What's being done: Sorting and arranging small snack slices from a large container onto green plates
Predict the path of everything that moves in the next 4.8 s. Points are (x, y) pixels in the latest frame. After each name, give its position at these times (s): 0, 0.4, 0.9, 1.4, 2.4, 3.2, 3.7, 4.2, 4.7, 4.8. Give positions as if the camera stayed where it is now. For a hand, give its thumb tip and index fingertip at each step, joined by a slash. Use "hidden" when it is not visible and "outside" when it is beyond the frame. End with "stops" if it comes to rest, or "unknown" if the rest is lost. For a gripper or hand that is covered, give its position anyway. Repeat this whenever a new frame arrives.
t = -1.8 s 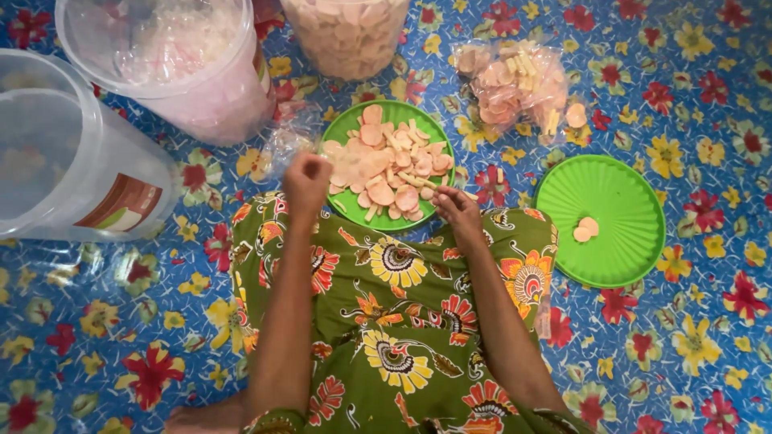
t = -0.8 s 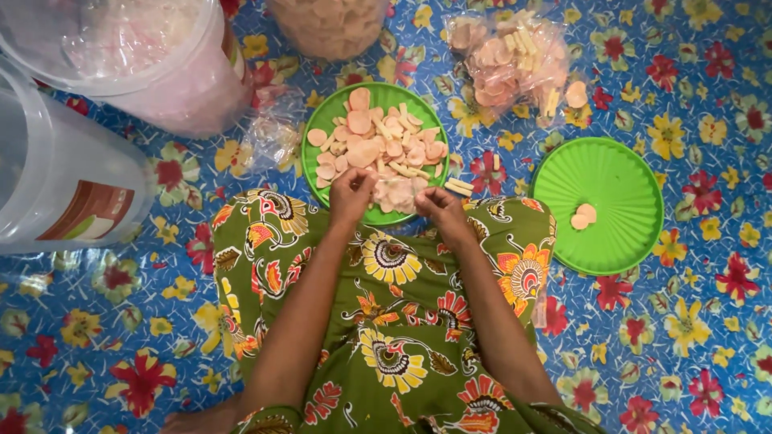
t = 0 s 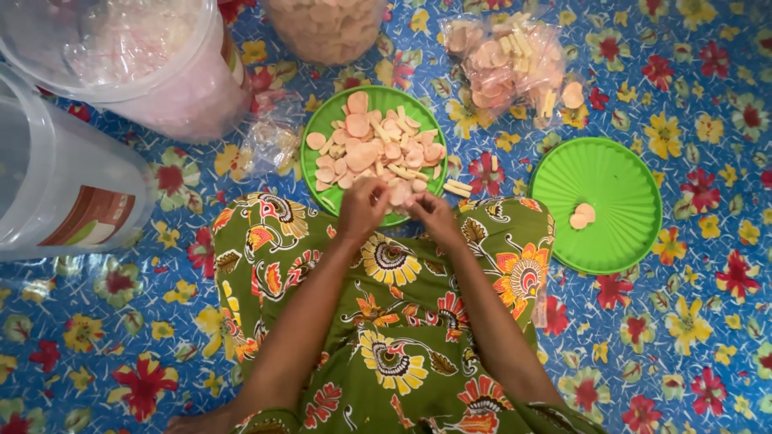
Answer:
small clear plastic bag: (399, 197) (400, 213) (402, 210) (401, 210) (332, 148) (347, 157) (396, 193) (398, 201) stops
few round pink snack slices: hidden hidden hidden hidden hidden (382, 162) (404, 190) (399, 199) stops
left hand: (390, 192)/(387, 190) (403, 210)/(400, 210) (401, 212)/(390, 214) (393, 216)/(393, 201) (332, 152)/(319, 141) (344, 157)/(331, 145) (378, 195)/(378, 177) (392, 212)/(392, 183) (402, 221)/(402, 187) (403, 220)/(403, 185)
right hand: (404, 205)/(406, 203) (395, 221)/(400, 218) (409, 214)/(405, 214) (412, 218)/(404, 212) (384, 164)/(376, 153) (392, 165)/(389, 152) (421, 189)/(422, 182) (417, 201)/(420, 192) (403, 212)/(412, 189) (407, 210)/(417, 190)

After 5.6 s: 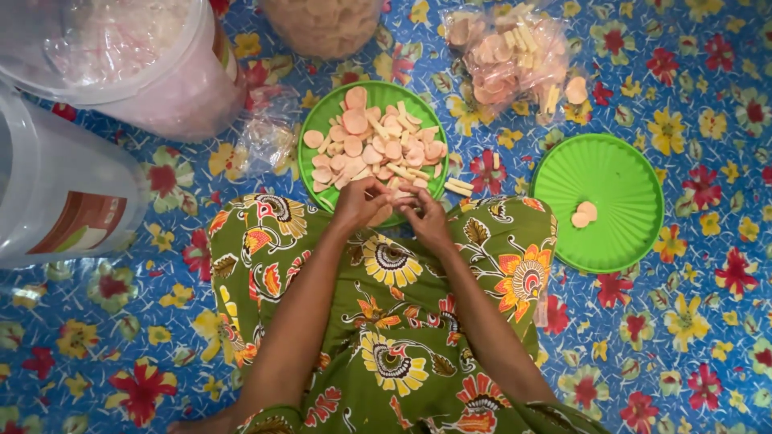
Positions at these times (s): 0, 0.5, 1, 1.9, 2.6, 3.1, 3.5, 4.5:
small clear plastic bag: (393, 201) (393, 199) (394, 199) (397, 194) (394, 199) (392, 194) (399, 193) (564, 86)
few round pink snack slices: (388, 205) (391, 202) (390, 203) (397, 195) (393, 202) (392, 195) (398, 191) (565, 83)
left hand: (391, 199)/(388, 192) (389, 192)/(388, 186) (389, 196)/(390, 192) (391, 199)/(387, 200) (390, 199)/(387, 193) (381, 187)/(379, 183) (361, 172)/(364, 168) (351, 166)/(352, 160)
right hand: (398, 213)/(399, 188) (394, 209)/(400, 188) (393, 212)/(398, 197) (394, 218)/(400, 222) (408, 202)/(410, 203) (417, 193)/(415, 194) (417, 192)/(417, 189) (502, 123)/(510, 104)

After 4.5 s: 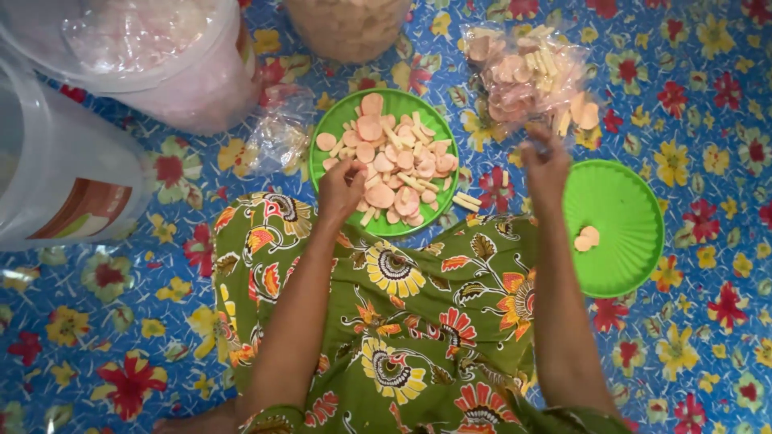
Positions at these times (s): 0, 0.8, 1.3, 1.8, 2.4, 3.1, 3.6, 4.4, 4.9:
small clear plastic bag: (277, 141) (283, 138) (286, 135) (282, 131) (261, 125) (295, 115) (421, 231) (408, 213) (411, 202)
left hand: (363, 174)/(365, 168) (291, 163)/(280, 149) (291, 154)/(292, 157) (290, 156)/(282, 148) (253, 139)/(244, 137) (297, 137)/(296, 136) (411, 233)/(420, 222) (398, 214)/(402, 200) (381, 190)/(382, 174)
right hand: (519, 146)/(529, 129) (442, 212)/(441, 203) (440, 214)/(440, 205) (439, 213)/(439, 203) (438, 208)/(436, 198) (439, 212)/(438, 202) (436, 224)/(428, 224) (420, 222)/(420, 216) (424, 213)/(423, 207)

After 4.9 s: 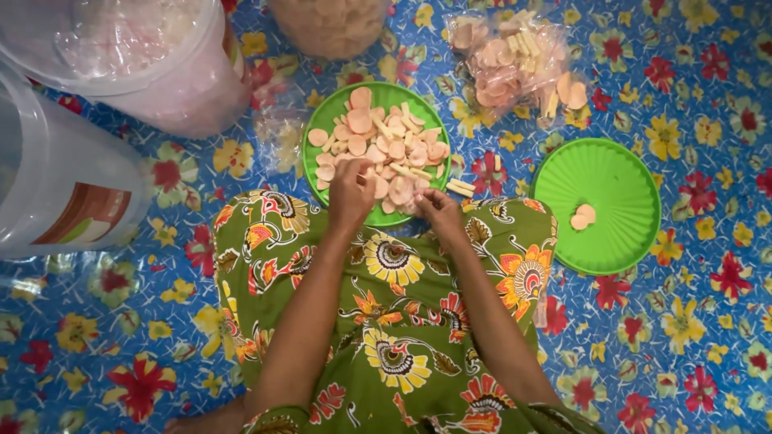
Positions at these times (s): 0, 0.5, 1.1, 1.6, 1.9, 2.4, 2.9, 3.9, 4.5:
small clear plastic bag: (403, 190) (406, 202) (406, 212) (406, 214) (407, 215) (400, 205) (407, 205) (401, 196) (374, 188)
left hand: (373, 181)/(373, 165) (412, 207)/(399, 205) (405, 210)/(397, 212) (402, 218)/(393, 220) (405, 223)/(396, 222) (385, 204)/(391, 194) (408, 212)/(409, 195) (386, 195)/(386, 188) (363, 181)/(359, 173)
right hand: (417, 200)/(416, 194) (404, 211)/(404, 205) (406, 215)/(409, 210) (415, 218)/(410, 218) (408, 227)/(402, 222) (415, 217)/(410, 208) (417, 212)/(415, 209) (421, 211)/(416, 201) (417, 206)/(416, 195)

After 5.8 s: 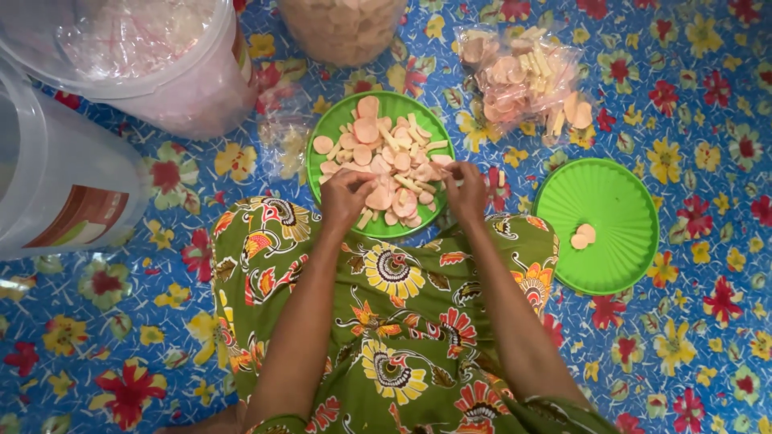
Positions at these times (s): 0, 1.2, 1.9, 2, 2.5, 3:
small clear plastic bag: (380, 189) (412, 216) (407, 217) (407, 216) (411, 210) (405, 188)
few round pink snack slices: (442, 164) (414, 217) (406, 218) (406, 216) (411, 212) (403, 203)
left hand: (376, 185)/(373, 176) (404, 227)/(408, 205) (409, 230)/(412, 204) (408, 230)/(413, 202) (403, 217)/(405, 199) (388, 199)/(386, 184)
right hand: (440, 176)/(445, 171) (428, 216)/(431, 204) (416, 228)/(424, 211) (416, 226)/(426, 210) (425, 213)/(433, 197) (431, 177)/(429, 162)

